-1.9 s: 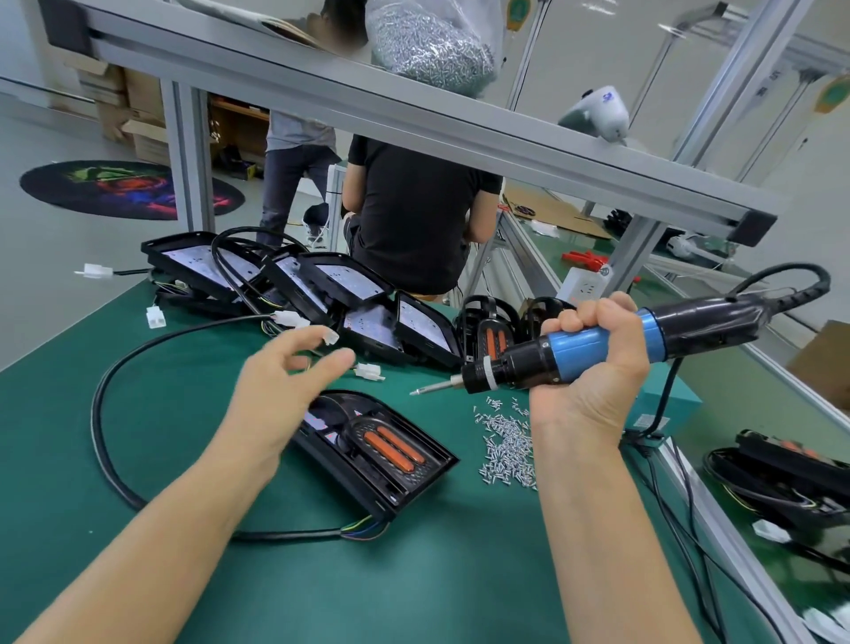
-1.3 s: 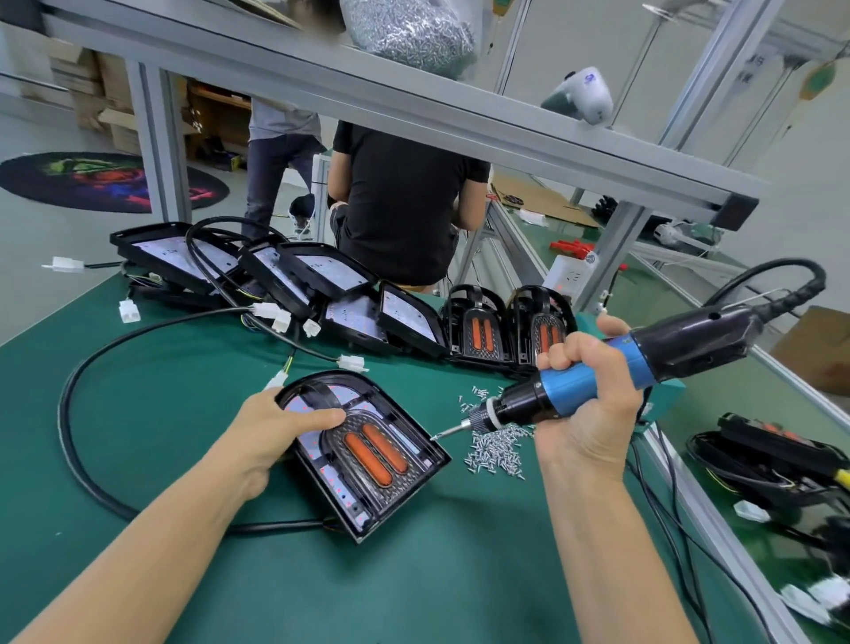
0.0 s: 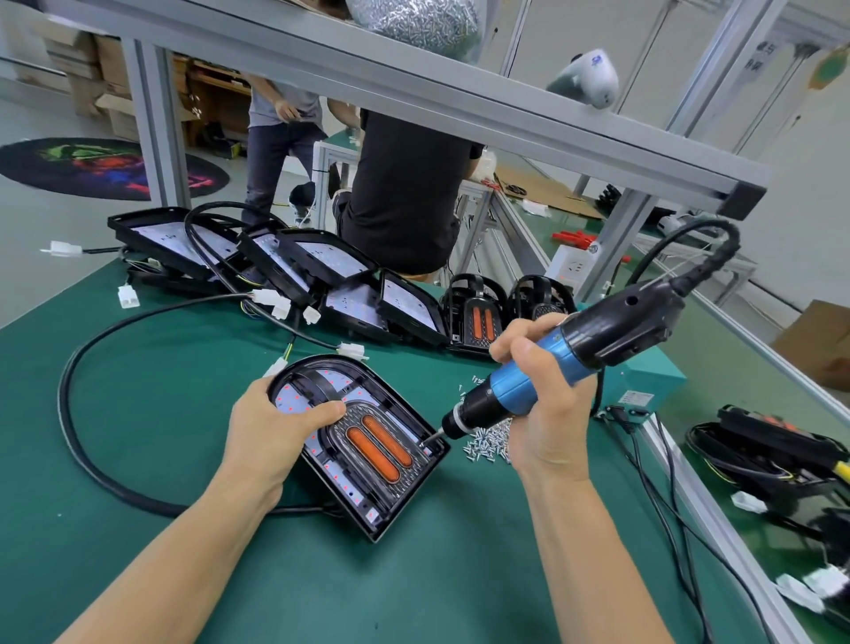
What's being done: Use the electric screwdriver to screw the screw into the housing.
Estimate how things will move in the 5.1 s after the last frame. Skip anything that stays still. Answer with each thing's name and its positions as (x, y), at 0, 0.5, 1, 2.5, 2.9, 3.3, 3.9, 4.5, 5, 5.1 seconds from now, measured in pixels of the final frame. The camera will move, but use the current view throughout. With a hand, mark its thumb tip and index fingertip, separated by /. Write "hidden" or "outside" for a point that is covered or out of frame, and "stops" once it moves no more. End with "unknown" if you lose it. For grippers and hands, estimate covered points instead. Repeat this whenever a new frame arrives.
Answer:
blue and black electric screwdriver: (558, 359) (556, 361) (538, 362) (686, 412) (716, 431) (730, 443) (733, 452) stops
black lamp housing with orange strips and cable: (361, 442) (358, 443) (365, 440) (354, 430) stops
left hand: (342, 411)/(322, 383) (336, 411)/(318, 388) (346, 409)/(324, 379) (319, 397)/(284, 355) (476, 414)/(487, 428) (460, 430)/(477, 441) (450, 434)/(471, 445) (451, 439)/(473, 446) (468, 448)/(486, 458) (472, 450)/(482, 459)
right hand: (506, 343)/(531, 331) (495, 357)/(521, 349) (474, 358)/(502, 334) (664, 358)/(677, 355) (696, 376)/(712, 381) (704, 389)/(725, 393) (711, 395)/(729, 398) stops

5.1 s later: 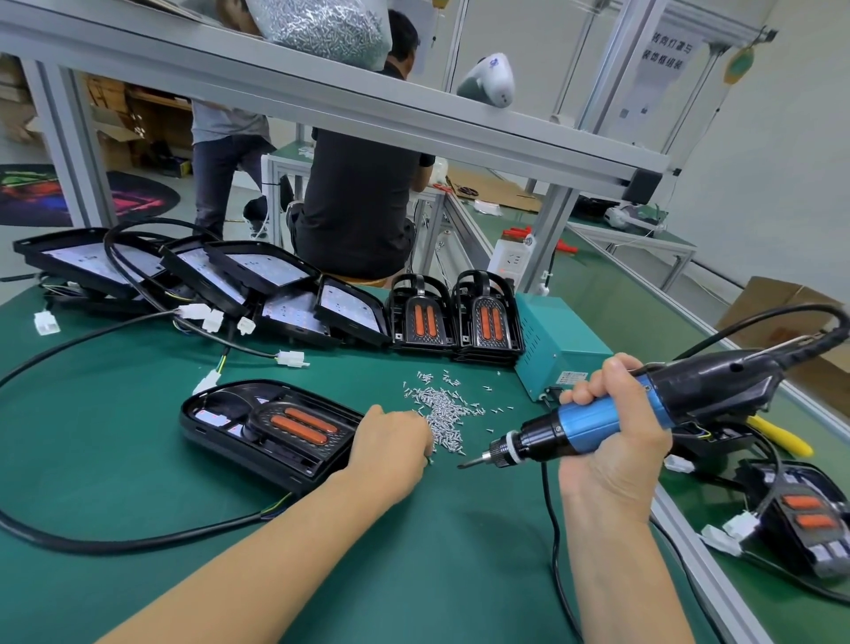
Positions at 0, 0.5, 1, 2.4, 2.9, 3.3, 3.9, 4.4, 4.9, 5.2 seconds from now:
blue and black electric screwdriver: (619, 414) (623, 417) (616, 412) (597, 367) (479, 301) (454, 300) (413, 309) (395, 315) (384, 320) (400, 320)
black lamp housing with orange strips and cable: (278, 430) (278, 430) (278, 430) (278, 430) (278, 430) (278, 430) (302, 440) (328, 465) (332, 459) (333, 457)
small silver screw: hidden hidden hidden hidden (288, 367) (265, 366) (268, 385) (269, 415) hidden hidden
left hand: (413, 442)/(425, 450) (390, 449)/(413, 441) (388, 446)/(407, 438) (371, 389)/(379, 381) (280, 380)/(292, 368) (272, 380)/(286, 370) (218, 378)/(218, 388) (263, 389)/(261, 401) (273, 382)/(271, 396) (278, 379)/(274, 395)
right hand: (597, 364)/(615, 365) (600, 369)/(618, 369) (591, 365)/(608, 364) (588, 310)/(598, 323) (469, 248)/(482, 257) (441, 248)/(454, 257) (381, 279)/(400, 270) (356, 297)/(369, 286) (347, 301)/(355, 297) (361, 298)/(376, 294)

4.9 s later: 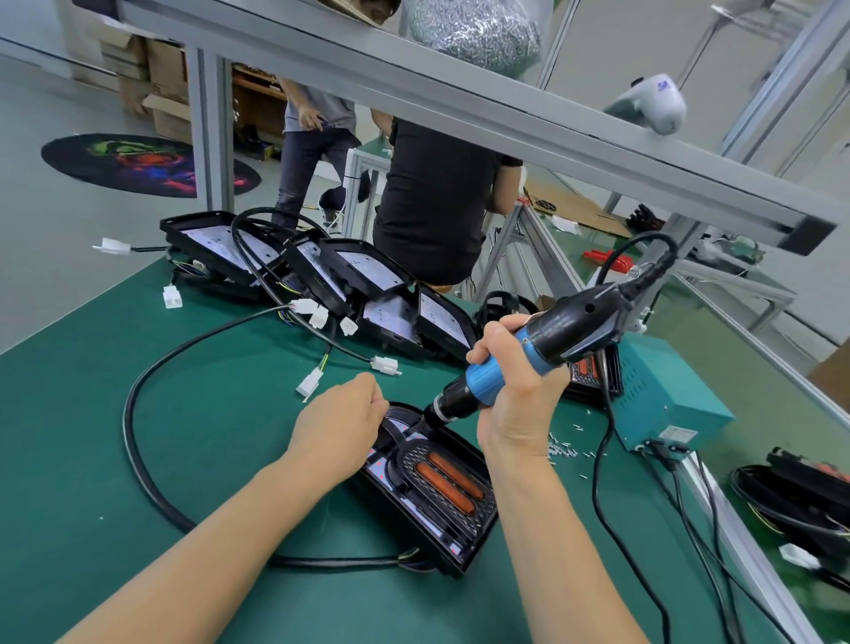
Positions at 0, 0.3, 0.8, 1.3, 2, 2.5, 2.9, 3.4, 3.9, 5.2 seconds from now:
blue and black electric screwdriver: (525, 356) (539, 358) (770, 506) (787, 517) (817, 511) (771, 469) (746, 459) (679, 461) (653, 486) (785, 570)
small silver screw: hidden hidden hidden hidden hidden (472, 439) (467, 447) (445, 495) (456, 555) hidden
left hand: (377, 391)/(373, 405) (381, 389)/(375, 404) (479, 392)/(485, 395) (488, 427)/(499, 437) (507, 424)/(513, 433) (468, 454)/(475, 452) (460, 454)/(470, 452) (437, 485)/(440, 501) (433, 504)/(435, 523) (520, 421)/(522, 429)
right hand: (482, 327)/(499, 327) (497, 327)/(518, 326) (747, 450)/(777, 452) (767, 464)/(790, 463) (802, 453)/(830, 456) (782, 409)/(787, 411) (753, 397)/(754, 400) (650, 410)/(672, 416) (588, 444)/(619, 429) (777, 514)/(792, 504)

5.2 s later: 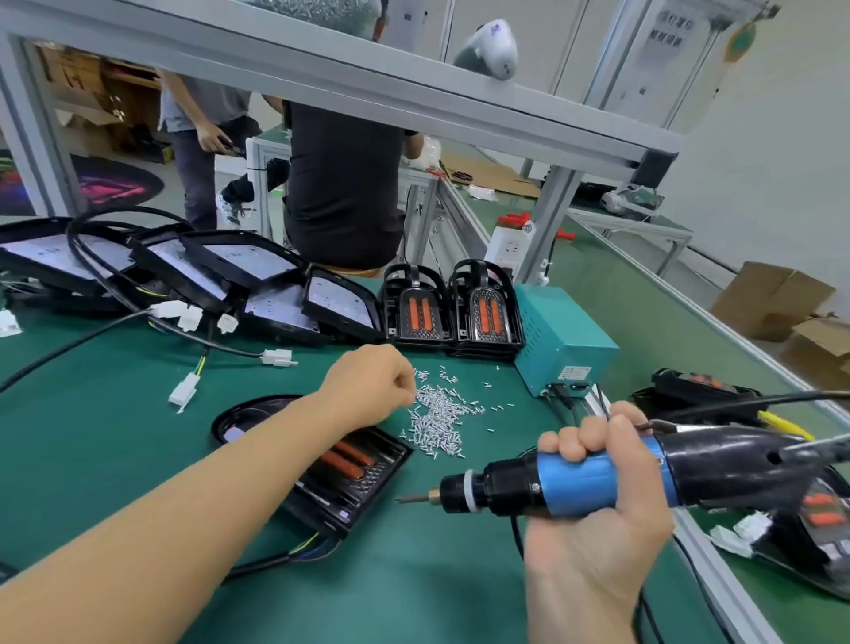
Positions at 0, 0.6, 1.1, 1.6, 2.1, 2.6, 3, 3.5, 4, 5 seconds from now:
blue and black electric screwdriver: (614, 477) (613, 459) (614, 391) (634, 374) (591, 363) (382, 343) (205, 367) (129, 376) (271, 360) (614, 472)
black lamp housing with orange strips and cable: (323, 462) (323, 462) (323, 462) (323, 462) (323, 462) (313, 469) (302, 483) (301, 481) (310, 474) (317, 453)
small silver screw: hidden hidden hidden (425, 388) (390, 392) (236, 443) hidden hidden hidden hidden
left hand: (413, 389)/(417, 396) (385, 406)/(396, 411) (427, 391)/(425, 398) (425, 385)/(426, 392) (374, 377)/(372, 386) (216, 420)/(214, 437) (195, 440)/(199, 450) (198, 439)/(205, 448) (206, 441)/(220, 445) (240, 421)/(244, 404)
right hand: (604, 427)/(618, 415) (597, 413)/(617, 408) (603, 343)/(627, 345) (625, 317)/(644, 318) (584, 313)/(600, 307) (385, 307)/(406, 292) (281, 336)/(305, 318) (249, 338)/(267, 332) (318, 317)/(338, 302) (568, 401)/(605, 426)

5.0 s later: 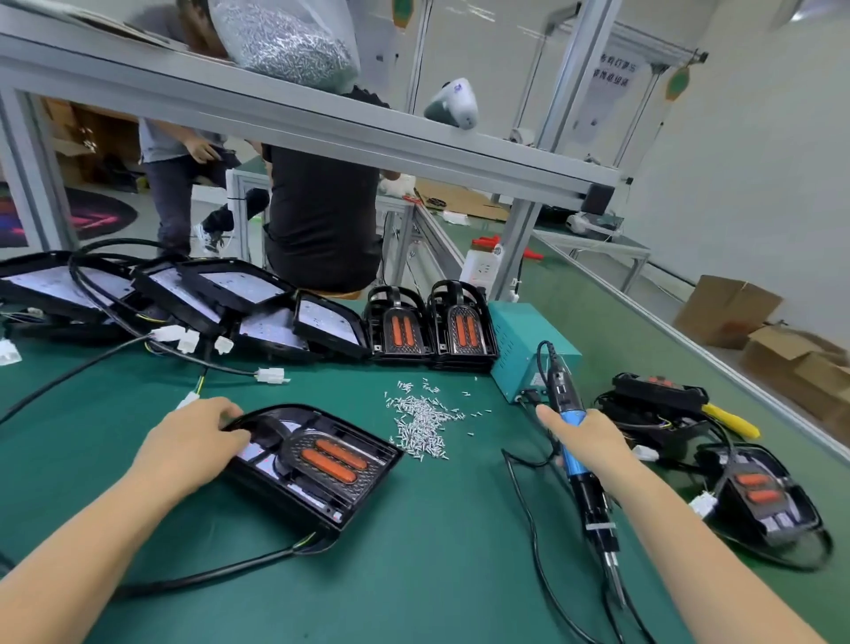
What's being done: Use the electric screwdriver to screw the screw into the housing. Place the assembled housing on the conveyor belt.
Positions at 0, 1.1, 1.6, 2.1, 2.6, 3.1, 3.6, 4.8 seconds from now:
blue and black electric screwdriver: (578, 458) (538, 477) (535, 465) stops
black lamp housing with orange strips and cable: (313, 461) (315, 463) (295, 460) (291, 464) (307, 461) (307, 461) (315, 458) (454, 372)
left hand: (241, 433)/(244, 418) (245, 418)/(247, 410) (129, 389)/(132, 369) outside (19, 280)/(74, 294) (123, 350)/(139, 334) (246, 479)/(189, 466) (414, 374)/(423, 328)
right hand: (538, 402)/(573, 425) (499, 423)/(540, 432) (288, 493)/(327, 409) (279, 514)/(319, 424) (224, 402)/(267, 284) (343, 357)/(358, 378) (375, 421)/(375, 430) (488, 408)/(544, 361)

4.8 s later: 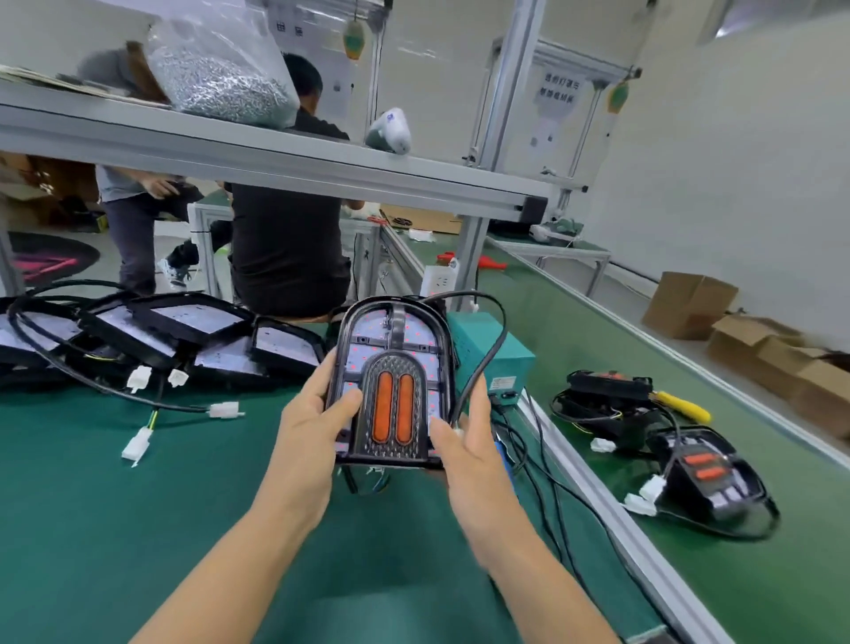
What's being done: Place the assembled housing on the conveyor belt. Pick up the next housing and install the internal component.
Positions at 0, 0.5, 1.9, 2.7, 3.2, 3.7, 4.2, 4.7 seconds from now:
black lamp housing with orange strips and cable: (393, 382) (580, 378) (674, 397) (668, 409) (668, 409) (668, 409) hidden hidden
left hand: (358, 388)/(364, 343) (549, 372)/(561, 335) (627, 434)/(653, 400) (474, 425)/(501, 376) (337, 447)/(355, 384) (236, 440)/(249, 382) (180, 343)/(189, 295) (168, 327)/(182, 332)
right hand: (431, 414)/(482, 364) (609, 417)/(672, 382) (675, 412)/(678, 402) (536, 393)/(547, 369) (372, 417)/(381, 383) (271, 447)/(279, 410) (228, 466)/(243, 428) (196, 365)/(216, 338)

